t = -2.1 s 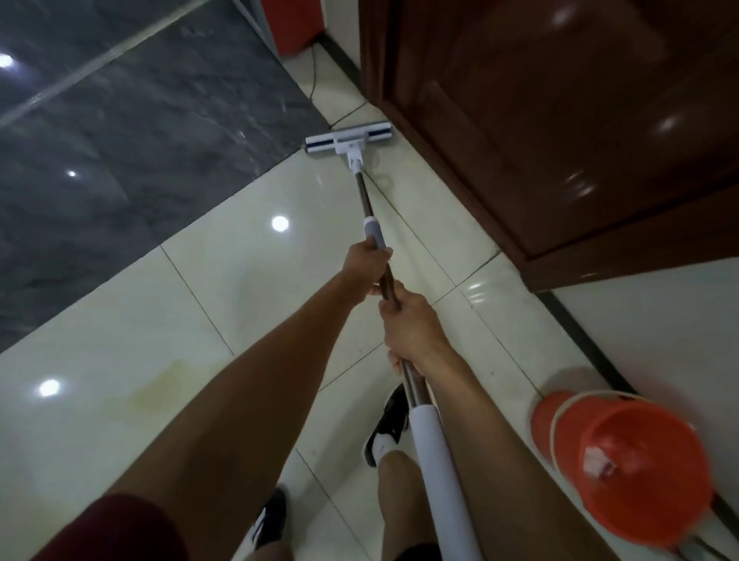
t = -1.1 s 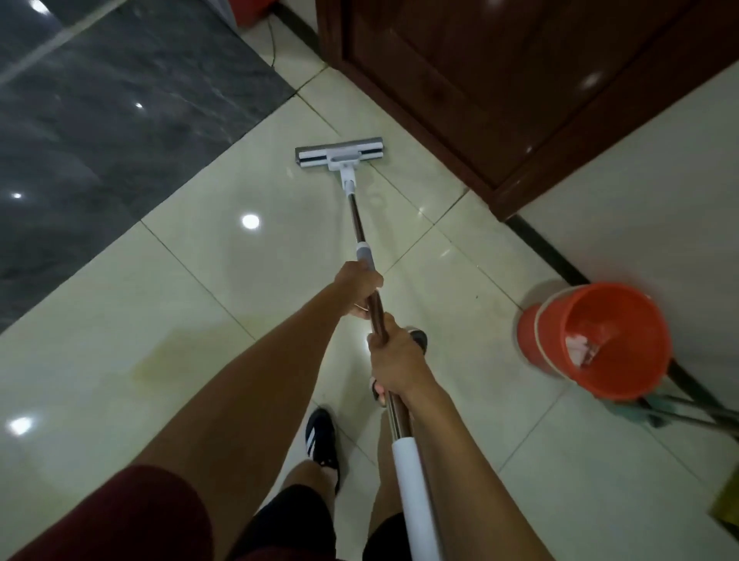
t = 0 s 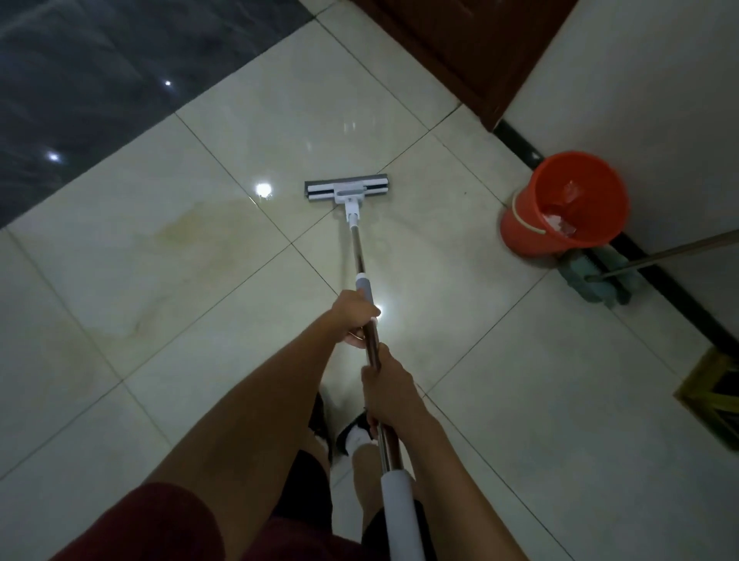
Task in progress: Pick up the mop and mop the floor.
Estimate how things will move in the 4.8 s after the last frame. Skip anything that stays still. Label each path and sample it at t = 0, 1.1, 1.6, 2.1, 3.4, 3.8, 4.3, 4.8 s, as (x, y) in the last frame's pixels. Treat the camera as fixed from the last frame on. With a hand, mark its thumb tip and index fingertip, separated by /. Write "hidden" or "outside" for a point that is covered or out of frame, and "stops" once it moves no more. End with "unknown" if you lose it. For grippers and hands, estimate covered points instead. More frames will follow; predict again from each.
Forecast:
white sponge mop with metal pole: (367, 298) (406, 527) (443, 530) (442, 498) (396, 489) (382, 475) (259, 371) (163, 257)
left hand: (377, 313)/(371, 313) (417, 527)/(406, 524) (457, 517)/(436, 513) (454, 493)/(441, 491) (410, 470)/(402, 474) (400, 460)/(397, 459) (281, 359)/(285, 360) (193, 262)/(197, 265)
right hand: (369, 366)/(367, 355) outside outside outside outside (443, 548)/(430, 553) (294, 416)/(284, 426) (188, 286)/(177, 282)

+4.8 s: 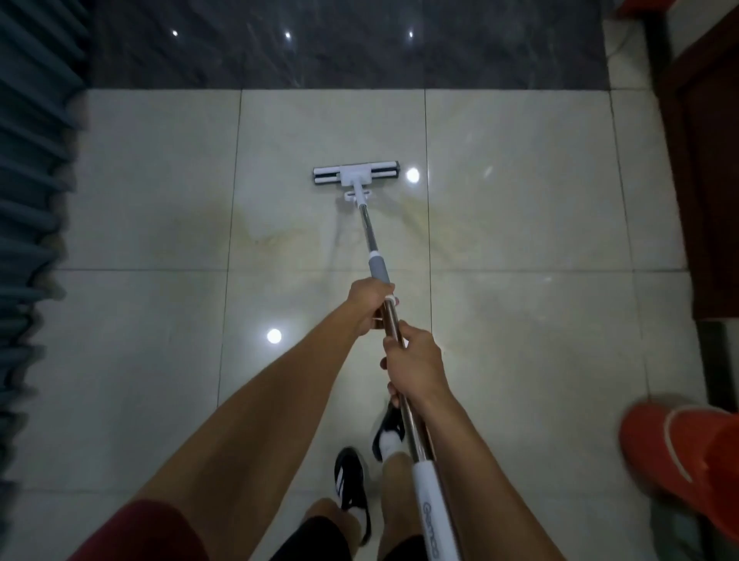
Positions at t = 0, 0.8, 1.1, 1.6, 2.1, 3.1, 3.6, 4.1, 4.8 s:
white sponge mop with metal pole: (381, 278) (332, 102) (337, 137) (396, 297) (444, 399) (410, 370) outside outside (445, 387)
left hand: (392, 290)/(392, 294) (348, 121)/(349, 129) (351, 154)/(351, 160) (408, 310)/(402, 312) (447, 407)/(439, 406) (417, 378)/(413, 376) outside outside (448, 399)/(439, 397)
right hand: (395, 337)/(384, 320) (335, 130)/(325, 120) (337, 174)/(337, 156) (398, 361)/(393, 335) (440, 491)/(438, 465) (391, 454)/(402, 425) outside outside (427, 466)/(431, 443)

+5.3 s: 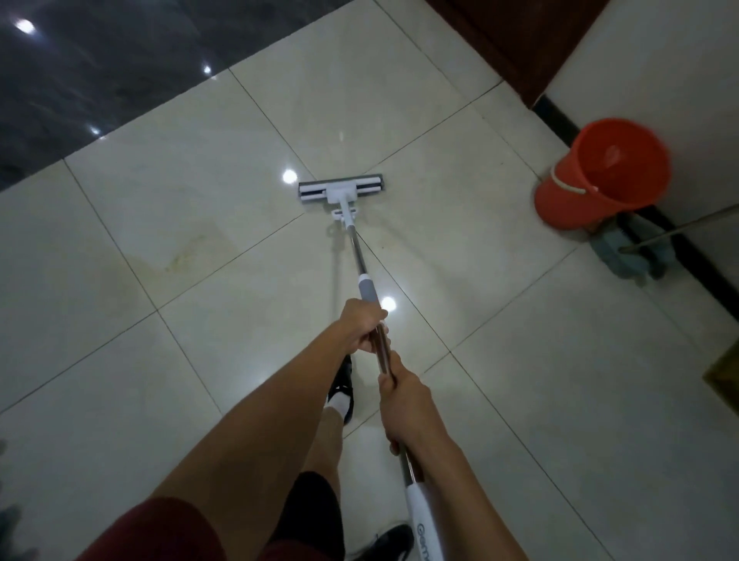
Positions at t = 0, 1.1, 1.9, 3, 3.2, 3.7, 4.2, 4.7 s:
white sponge mop with metal pole: (371, 301) (362, 528) (128, 421) outside outside outside (41, 327) (107, 401)
left hand: (385, 317)/(380, 321) (380, 520)/(378, 520) (177, 415)/(178, 418) outside outside outside/(1, 228) (85, 321)/(100, 330) (153, 390)/(164, 396)
right hand: (384, 372)/(384, 352) outside (124, 533)/(136, 501) outside outside outside (68, 377)/(62, 346) (144, 477)/(131, 425)

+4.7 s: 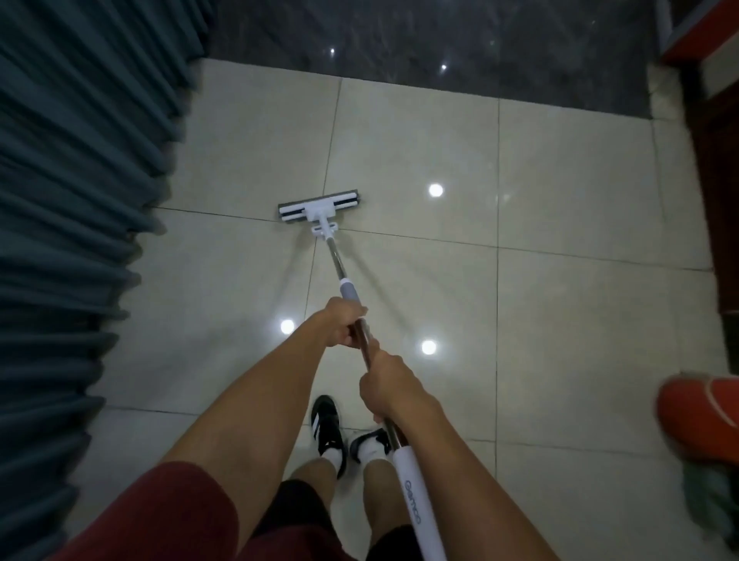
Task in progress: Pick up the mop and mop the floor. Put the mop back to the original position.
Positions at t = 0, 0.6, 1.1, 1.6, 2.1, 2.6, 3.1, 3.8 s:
white sponge mop with metal pole: (352, 301) (477, 383) (619, 452) (735, 449) outside outside outside outside
left hand: (366, 312)/(361, 319) (481, 394)/(469, 395) (612, 463)/(592, 458) (715, 461)/(693, 456) outside outside outside outside
right hand: (375, 380)/(372, 334) (521, 486)/(507, 435) outside/(651, 523) outside outside outside outside outside

